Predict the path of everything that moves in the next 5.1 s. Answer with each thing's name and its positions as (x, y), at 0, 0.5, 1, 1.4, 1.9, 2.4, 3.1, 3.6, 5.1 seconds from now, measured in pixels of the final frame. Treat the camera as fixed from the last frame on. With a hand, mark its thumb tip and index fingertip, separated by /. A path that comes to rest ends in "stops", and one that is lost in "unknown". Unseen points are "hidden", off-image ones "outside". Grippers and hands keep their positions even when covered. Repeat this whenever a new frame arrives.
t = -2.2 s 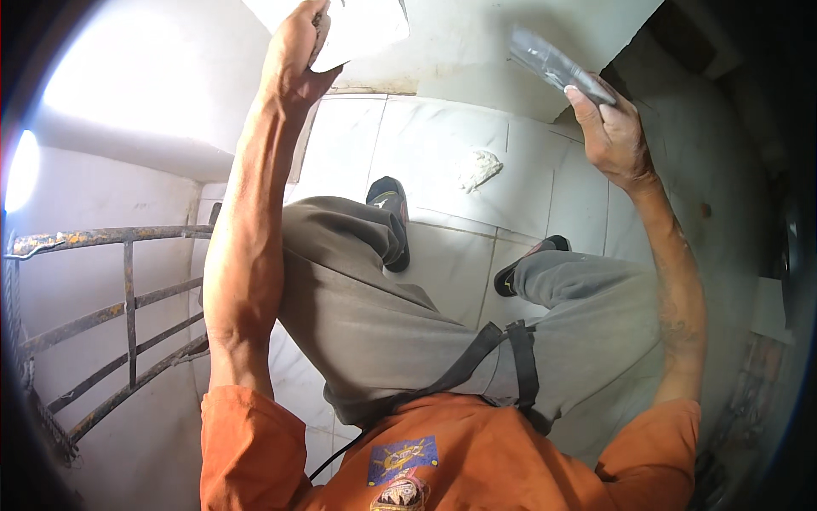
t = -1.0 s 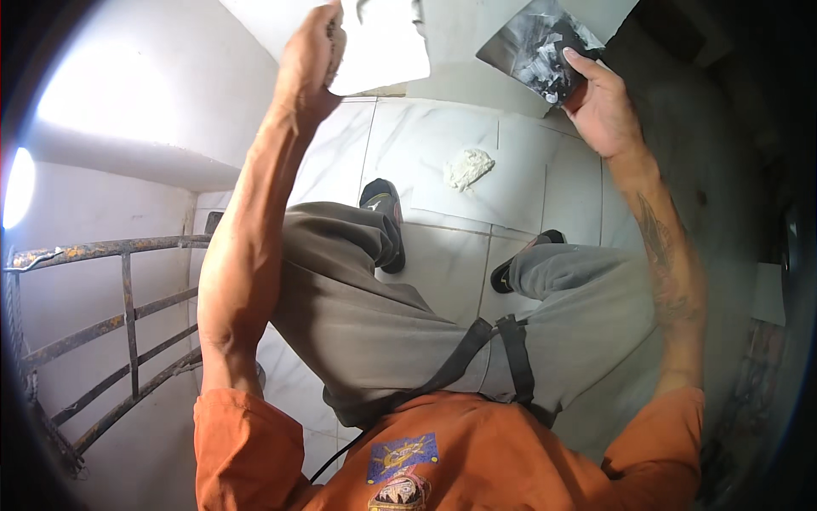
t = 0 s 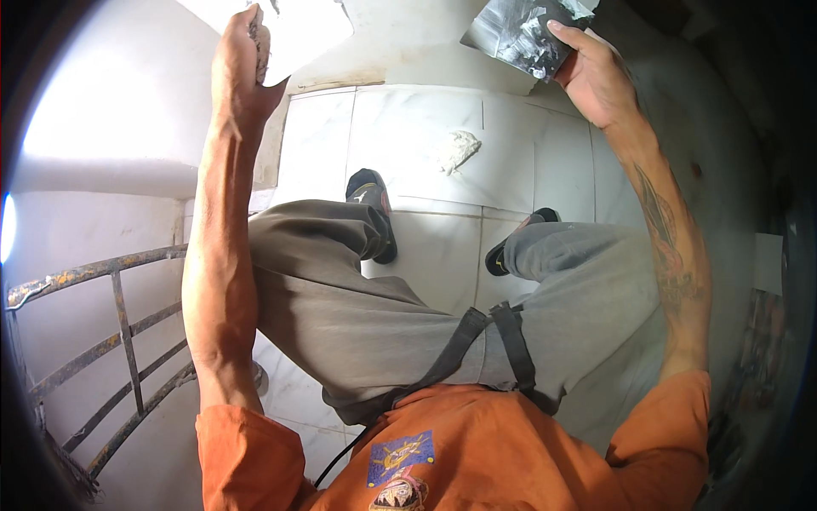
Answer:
wide scraper covered in white putty: (303, 31) (297, 31) (298, 74) (316, 169) (317, 173) (315, 178) (314, 169) (312, 162) (309, 176)
dark metal putty scraper: (526, 31) (528, 36) (533, 108) (510, 102) (500, 99) (478, 103) (441, 94) (412, 94) (468, 93)
left hand: (280, 49)/(260, 9) (288, 50)/(257, 15) (260, 64)/(264, 45) (288, 144)/(297, 153) (291, 151)/(298, 160) (284, 161)/(295, 166) (284, 158)/(297, 159) (283, 152)/(297, 153) (283, 164)/(294, 166)
right hand: (558, 21)/(540, 14) (558, 23)/(542, 8) (533, 101)/(537, 101) (516, 110)/(513, 101) (500, 107)/(504, 103) (477, 106)/(481, 101) (439, 99)/(444, 95) (412, 99)/(416, 93) (468, 102)/(473, 95)

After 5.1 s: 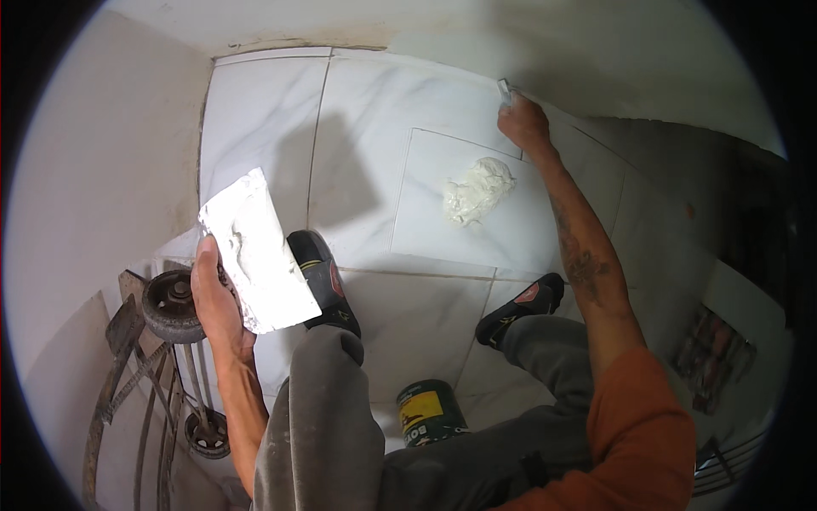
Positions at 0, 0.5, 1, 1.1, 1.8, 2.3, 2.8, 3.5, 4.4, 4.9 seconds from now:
wide scraper covered in white putty: (255, 252) (264, 233) (261, 212) (262, 209) (259, 195) (274, 188) (269, 194) (256, 219) (244, 220) (246, 223)
dark metal putty scraper: (507, 95) (378, 67) (349, 65) (354, 73) (352, 85) (304, 162) (333, 188) (305, 61) (325, 84) (282, 70)
left hand: (205, 241)/(225, 226) (213, 223)/(236, 209) (218, 205)/(241, 191) (217, 203)/(241, 189) (219, 194)/(239, 180) (237, 170)/(260, 163) (234, 174)/(257, 169) (220, 209)/(240, 198) (206, 207)/(229, 197) (210, 210)/(231, 198)
right hand: (506, 110)/(510, 97) (387, 77)/(390, 68) (345, 82)/(343, 69) (348, 89)/(345, 77) (366, 90)/(357, 79) (356, 154)/(308, 157) (372, 178)/(335, 184) (310, 76)/(309, 66) (337, 90)/(336, 83) (280, 86)/(281, 74)

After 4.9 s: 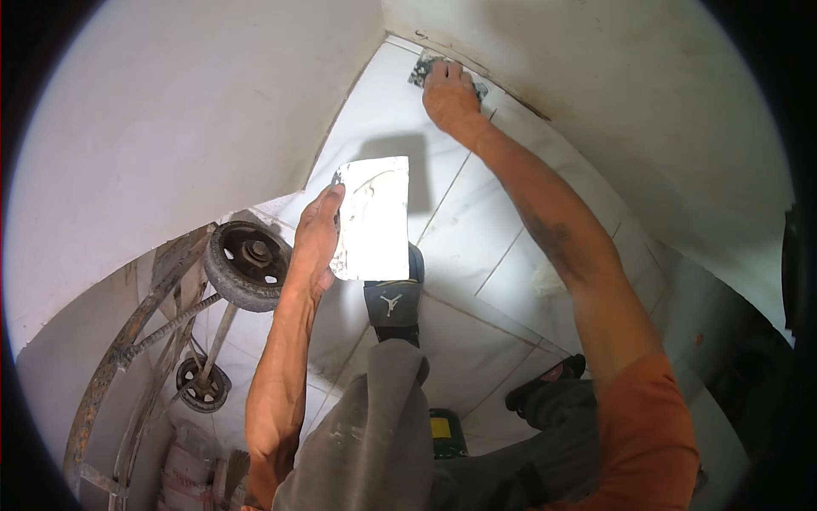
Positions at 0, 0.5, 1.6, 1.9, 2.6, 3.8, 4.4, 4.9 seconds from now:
wide scraper covered in white putty: (371, 218) (375, 214) (370, 191) (370, 191) (359, 190) (349, 218) (364, 214) (351, 207)
dark metal putty scraper: (440, 77) (422, 78) (466, 158) (432, 179) (446, 208) (396, 77) (402, 68) (412, 67)
left hand: (340, 189)/(360, 184) (343, 181)/(363, 179) (339, 163)/(361, 165) (351, 152)/(367, 155) (333, 162)/(347, 164) (319, 187)/(339, 185) (329, 181)/(350, 181) (322, 182)/(344, 181)
right hand: (433, 92)/(437, 80) (424, 90)/(426, 79) (512, 163)/(466, 154) (494, 177)/(430, 184) (484, 188)/(451, 195) (405, 90)/(406, 75) (404, 83)/(405, 72) (423, 90)/(423, 82)

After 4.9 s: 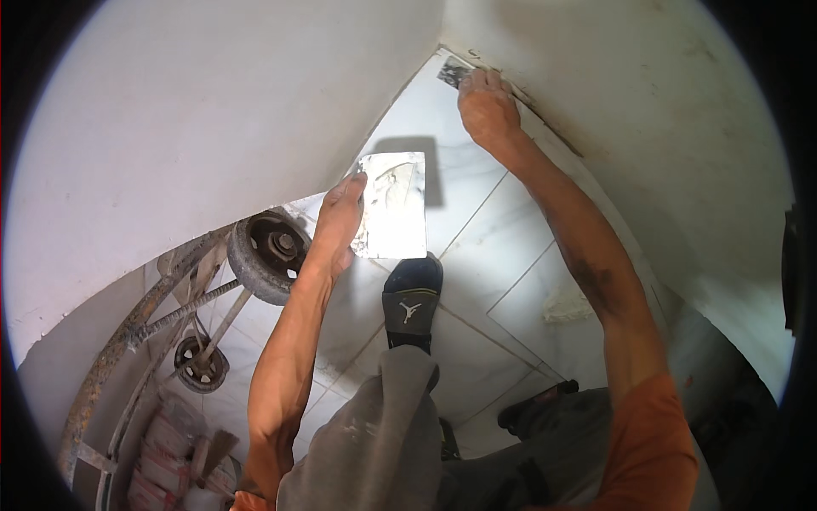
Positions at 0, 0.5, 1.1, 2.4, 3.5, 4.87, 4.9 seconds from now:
wide scraper covered in white putty: (389, 206) (394, 193) (393, 192) (397, 211) (381, 222) (386, 226) (388, 226)
dark metal putty scraper: (462, 75) (493, 151) (461, 198) (470, 220) (440, 80) (441, 71) (445, 68)
left hand: (365, 177)/(385, 179) (368, 168)/(386, 171) (369, 165)/(391, 171) (383, 178)/(397, 192) (358, 187)/(374, 193) (362, 189)/(378, 194) (365, 189)/(380, 194)
right hand: (470, 100)/(471, 92) (516, 164)/(514, 165) (498, 214)/(464, 196) (496, 216)/(490, 215) (445, 89)/(451, 79) stops

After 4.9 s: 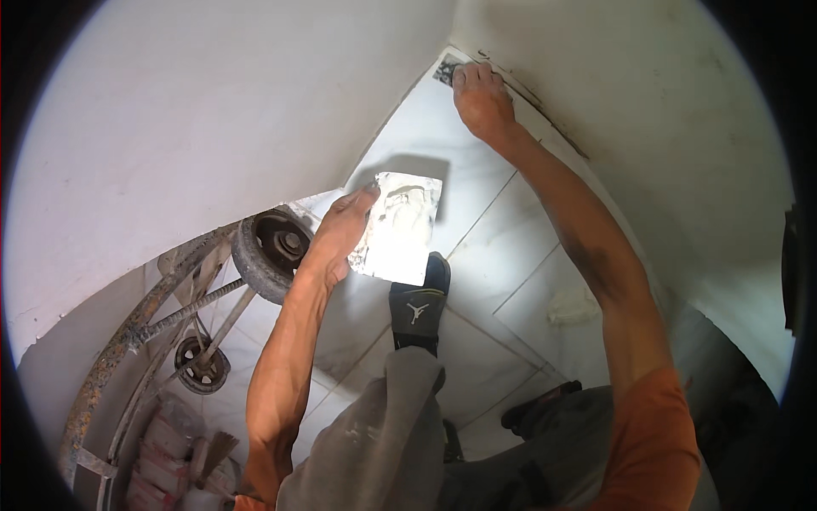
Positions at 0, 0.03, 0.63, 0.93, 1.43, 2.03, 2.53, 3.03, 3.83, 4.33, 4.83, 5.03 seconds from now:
wide scraper covered in white putty: (398, 227) (401, 227) (401, 227) (399, 229) (393, 232) (389, 225) (407, 205) (389, 202) (374, 215) (367, 215) (363, 226) (364, 226)
dark metal putty scraper: (454, 73) (458, 69) (457, 98) (529, 108) (504, 94) (451, 78) (444, 206) (561, 191) (519, 143) (516, 110) (487, 107) (475, 71)
left hand: (376, 189)/(391, 195) (378, 189)/(393, 195) (382, 189)/(398, 197) (378, 191)/(395, 196) (371, 195)/(388, 200) (369, 192)/(387, 196) (380, 179)/(401, 183) (365, 179)/(387, 178) (352, 189)/(372, 188) (344, 189)/(366, 189) (340, 198)/(361, 198) (341, 197)/(362, 198)
right hand: (454, 91)/(457, 82) (458, 87)/(462, 78) (473, 108)/(472, 96) (516, 129)/(521, 118) (485, 117)/(498, 112) (453, 92)/(457, 88) (489, 215)/(460, 193) (559, 188)/(562, 187) (504, 135)/(506, 139) (491, 127)/(510, 122) (469, 101)/(477, 101) (448, 89)/(463, 85)

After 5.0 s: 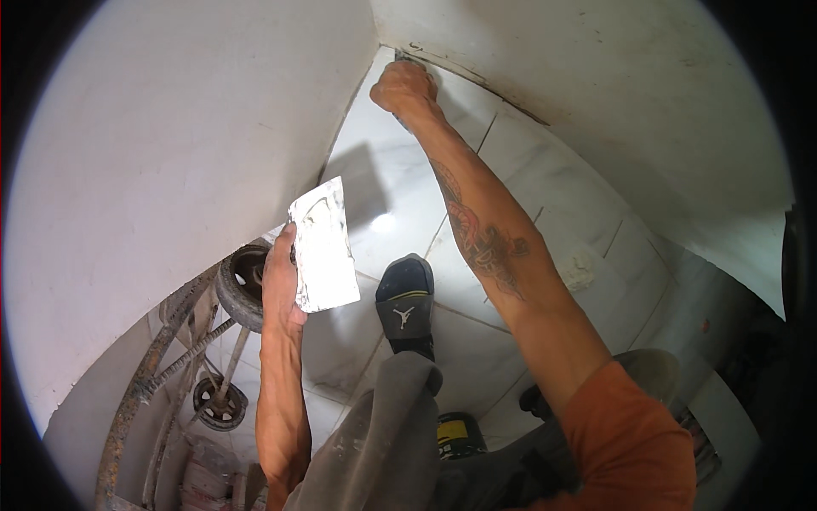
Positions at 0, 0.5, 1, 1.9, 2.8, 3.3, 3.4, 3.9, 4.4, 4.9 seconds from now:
wide scraper covered in white putty: (323, 247) (342, 215) (323, 207) (336, 227) (333, 234) (333, 232) (334, 233) (333, 237) (331, 237) (340, 223)
dark metal putty scraper: (405, 65) (417, 133) (444, 165) (438, 85) (393, 72) (479, 105) (491, 108) (495, 104) (433, 71) (422, 148)
left hand: (294, 226)/(317, 220) (309, 207)/(332, 200) (294, 199)/(319, 191) (300, 214)/(323, 206) (299, 219)/(321, 210) (299, 217)/(323, 206) (299, 219)/(322, 208) (298, 223)/(322, 213) (297, 222)/(321, 212) (308, 215)/(330, 204)
right hand: (382, 90)/(397, 81) (434, 134)/(427, 135) (481, 184)/(452, 167) (445, 105)/(444, 96) (398, 88)/(399, 77) (471, 132)/(478, 120) (482, 133)/(491, 120) (481, 126)/(486, 116) (420, 97)/(424, 98) (439, 149)/(434, 150)

